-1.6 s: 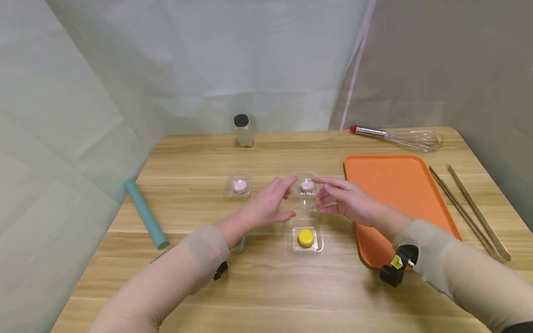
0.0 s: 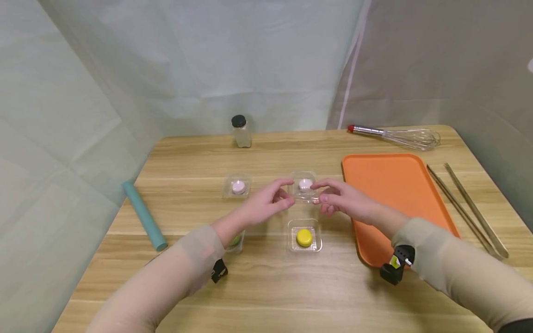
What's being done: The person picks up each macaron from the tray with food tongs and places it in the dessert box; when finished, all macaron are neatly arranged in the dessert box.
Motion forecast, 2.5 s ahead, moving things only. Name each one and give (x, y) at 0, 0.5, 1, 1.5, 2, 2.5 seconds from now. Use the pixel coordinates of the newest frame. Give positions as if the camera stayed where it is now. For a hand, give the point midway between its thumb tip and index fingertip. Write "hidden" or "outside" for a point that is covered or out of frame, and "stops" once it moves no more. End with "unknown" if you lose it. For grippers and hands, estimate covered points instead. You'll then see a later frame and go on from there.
left hand: (286, 191) (288, 205) (288, 220) (287, 235) stops
right hand: (306, 194) (308, 210) (305, 224) (303, 238) stops

